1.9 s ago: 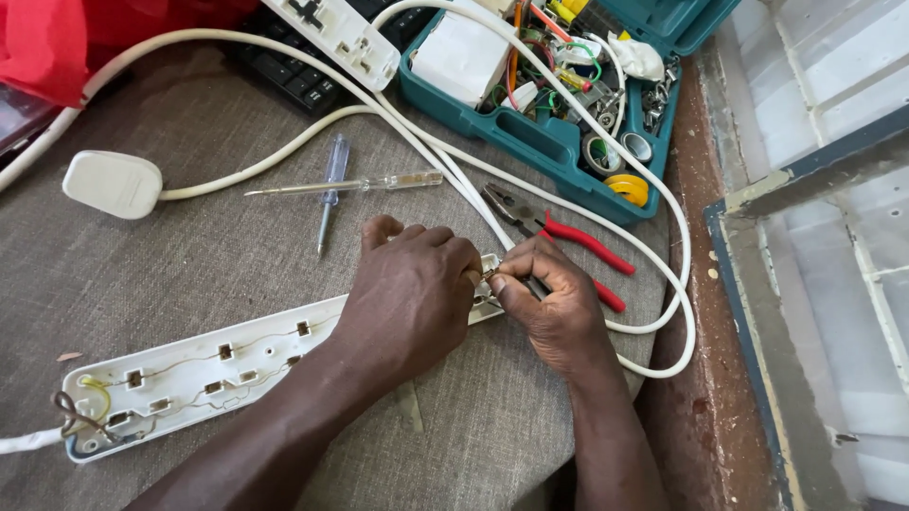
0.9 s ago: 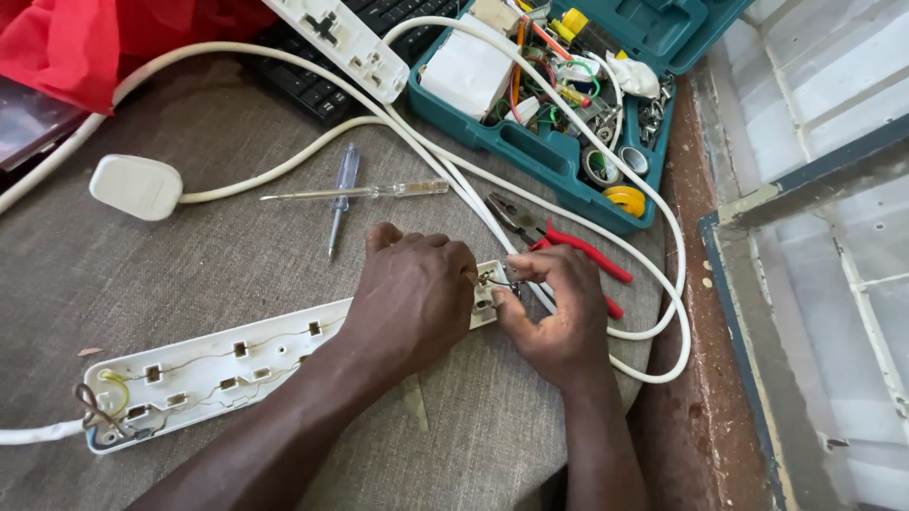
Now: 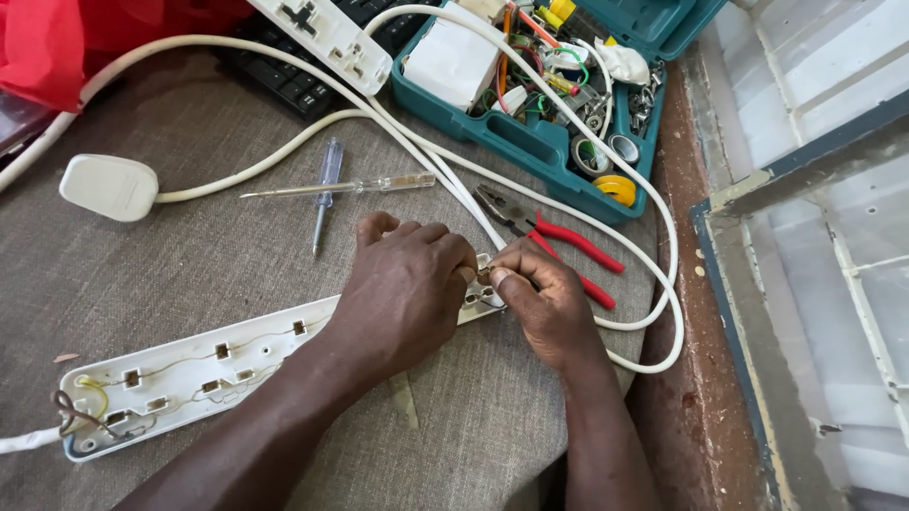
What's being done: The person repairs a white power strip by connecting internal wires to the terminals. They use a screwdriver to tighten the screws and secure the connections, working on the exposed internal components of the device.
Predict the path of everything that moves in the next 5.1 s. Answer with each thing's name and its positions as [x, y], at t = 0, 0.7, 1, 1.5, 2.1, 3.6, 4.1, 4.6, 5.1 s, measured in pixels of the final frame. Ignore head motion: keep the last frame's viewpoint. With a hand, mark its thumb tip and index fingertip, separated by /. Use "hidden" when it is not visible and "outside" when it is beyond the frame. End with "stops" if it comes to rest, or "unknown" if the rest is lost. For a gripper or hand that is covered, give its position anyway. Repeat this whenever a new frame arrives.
left hand: [459, 272]/[463, 281] [457, 274]/[463, 291] [462, 279]/[466, 287] [468, 277]/[473, 290] [474, 277]/[471, 303] [478, 289]/[475, 307] [469, 289]/[476, 312] [464, 294]/[485, 310] [475, 306]/[488, 319]
right hand: [495, 280]/[482, 283] [498, 277]/[496, 279] [498, 278]/[499, 275] [506, 281]/[499, 277] [511, 293]/[509, 280] [511, 296]/[504, 278] [513, 301]/[507, 270] stops

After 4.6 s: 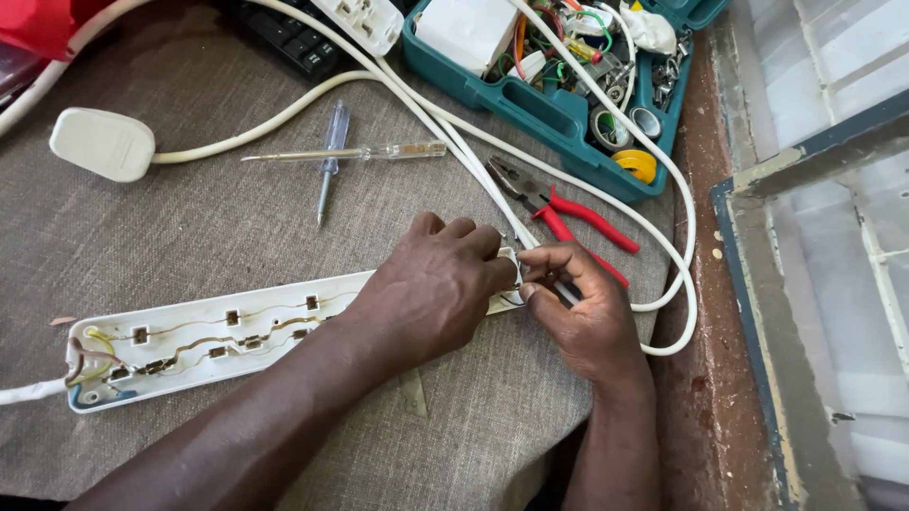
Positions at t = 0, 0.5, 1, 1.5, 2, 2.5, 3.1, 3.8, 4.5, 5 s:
left hand: [478, 269]/[498, 286] [488, 281]/[501, 296] [497, 289]/[495, 298] [490, 285]/[493, 304] [492, 274]/[496, 295] [492, 272]/[497, 290] [493, 269]/[503, 292] [496, 281]/[492, 300] [488, 283]/[492, 291] [461, 299]/[505, 250]
right hand: [525, 291]/[519, 254] [526, 284]/[523, 251] [537, 283]/[537, 245] [532, 286]/[537, 239] [534, 280]/[542, 234] [537, 279]/[542, 234] [534, 276]/[541, 232] [536, 295]/[529, 272] [517, 312]/[517, 282] [512, 318]/[520, 278]

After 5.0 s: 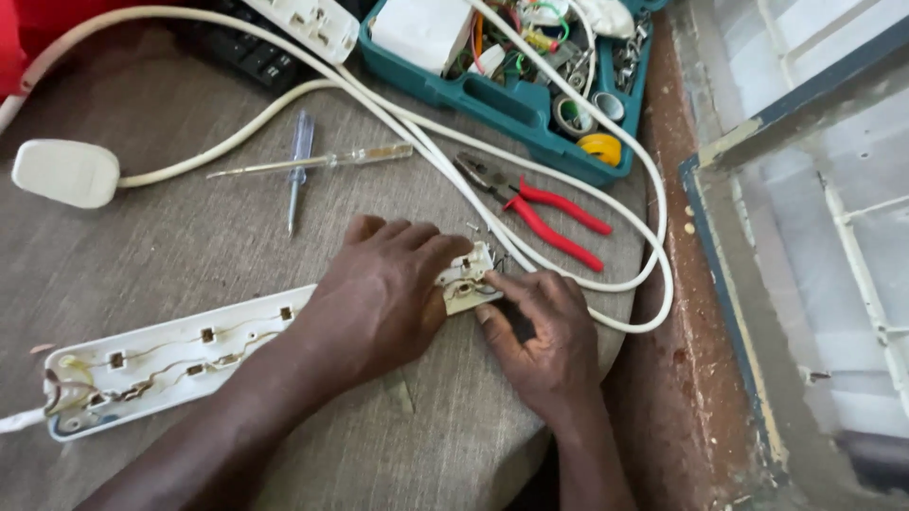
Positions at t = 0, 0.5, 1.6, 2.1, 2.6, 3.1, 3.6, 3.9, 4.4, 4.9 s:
left hand: [430, 296]/[470, 245] [412, 305]/[401, 310] [414, 296]/[414, 302] [395, 305]/[382, 313] [392, 291]/[378, 314] [389, 288]/[389, 308] [393, 295]/[402, 298] [390, 294]/[400, 292] [398, 285]/[391, 308] [388, 294]/[402, 301]
right hand: [483, 311]/[488, 270] [481, 311]/[488, 275] [479, 312]/[487, 276] [446, 319]/[439, 284] [445, 316]/[434, 284] [445, 319]/[439, 286] [443, 319]/[439, 302] [442, 326]/[431, 302] [447, 322]/[451, 287] [452, 304]/[432, 289]

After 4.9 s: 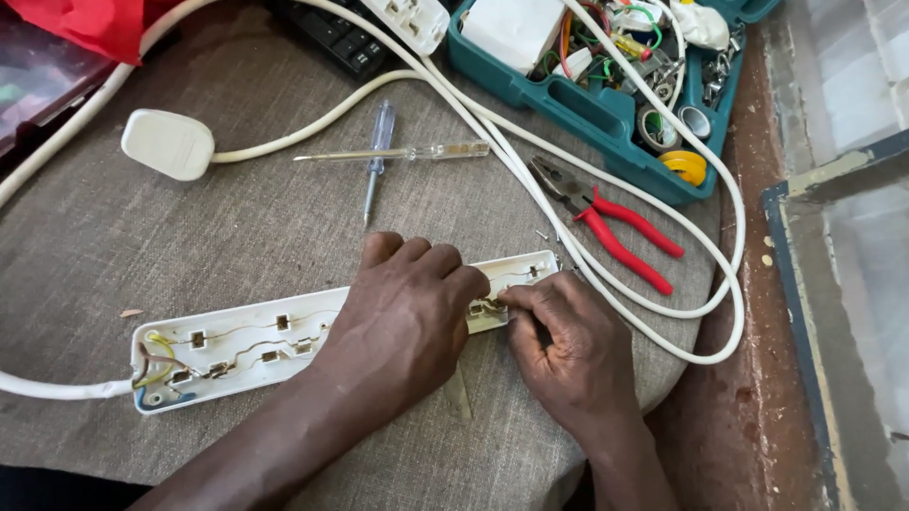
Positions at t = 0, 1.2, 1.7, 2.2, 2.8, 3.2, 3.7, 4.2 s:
open white power strip base with wiring: [347, 328] [346, 331] [345, 333] [344, 330] [345, 332] [357, 332] [365, 329] [270, 322]
long clear-handled tester screwdriver: [395, 153] [395, 153] [395, 153] [395, 153] [395, 153] [395, 153] [381, 158] [624, 189]
left hand: [459, 295]/[471, 303] [472, 295]/[470, 311] [465, 304]/[468, 315] [474, 305]/[474, 306] [474, 306]/[470, 311] [472, 308]/[466, 321] [475, 321]/[474, 318] [400, 293]/[396, 296]
right hand: [521, 313]/[503, 295] [523, 318]/[506, 295] [587, 314]/[607, 293] [568, 325]/[582, 267] [597, 313]/[604, 276] [589, 317]/[582, 293] [445, 158]/[423, 147] [653, 181]/[672, 160]

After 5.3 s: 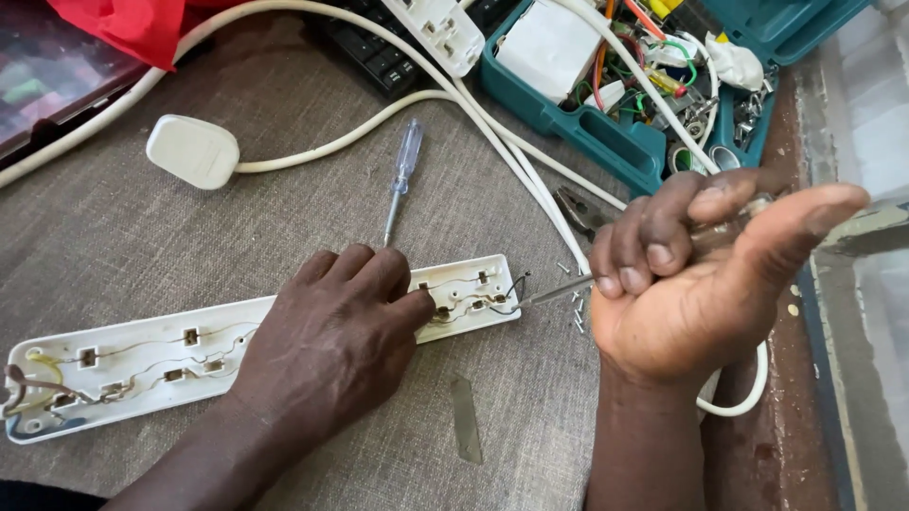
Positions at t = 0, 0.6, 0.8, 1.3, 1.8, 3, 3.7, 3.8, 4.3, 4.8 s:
long clear-handled tester screwdriver: [653, 258] [604, 238] [597, 234] [605, 239] [623, 258] [636, 248] [507, 217] [497, 221] [530, 236] [540, 247]
left hand: [415, 323]/[407, 323] [413, 318]/[409, 319] [413, 322]/[410, 317] [415, 320]/[409, 320] [414, 328]/[411, 320] [414, 321]/[409, 319] [412, 315]/[420, 301] [413, 311]/[420, 295] [402, 302]/[400, 311] [410, 316]/[401, 322]
right hand: [837, 220]/[698, 212] [790, 195]/[667, 200] [776, 184]/[655, 198] [789, 202]/[669, 215] [813, 249]/[695, 243] [805, 210]/[683, 236] [711, 161]/[607, 198] [690, 174]/[596, 210] [714, 200]/[598, 222] [718, 198]/[602, 222]

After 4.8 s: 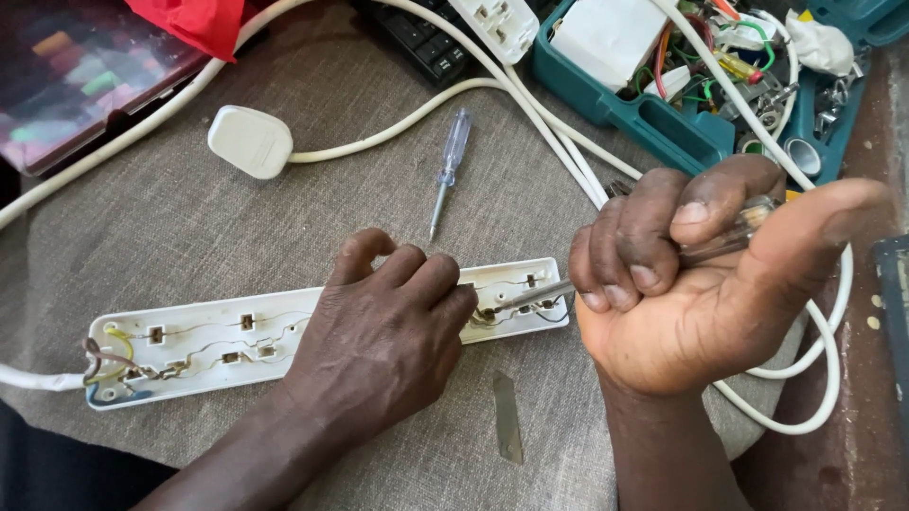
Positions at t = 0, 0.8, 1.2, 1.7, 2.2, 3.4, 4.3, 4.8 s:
long clear-handled tester screwdriver: [635, 265] [641, 277] [635, 275] [642, 275] [629, 269] [636, 276] [629, 270] [650, 286]
left hand: [456, 314]/[447, 320] [480, 320]/[447, 321] [475, 315]/[447, 321] [477, 319]/[452, 322] [476, 314]/[450, 326] [469, 325]/[452, 324] [460, 318]/[456, 316] [449, 317]/[465, 308]
right hand: [854, 214]/[686, 230] [878, 234]/[685, 239] [866, 232]/[681, 238] [870, 227]/[690, 230] [842, 203]/[668, 219] [852, 234]/[681, 239] [854, 203]/[678, 217] [905, 245]/[715, 241]

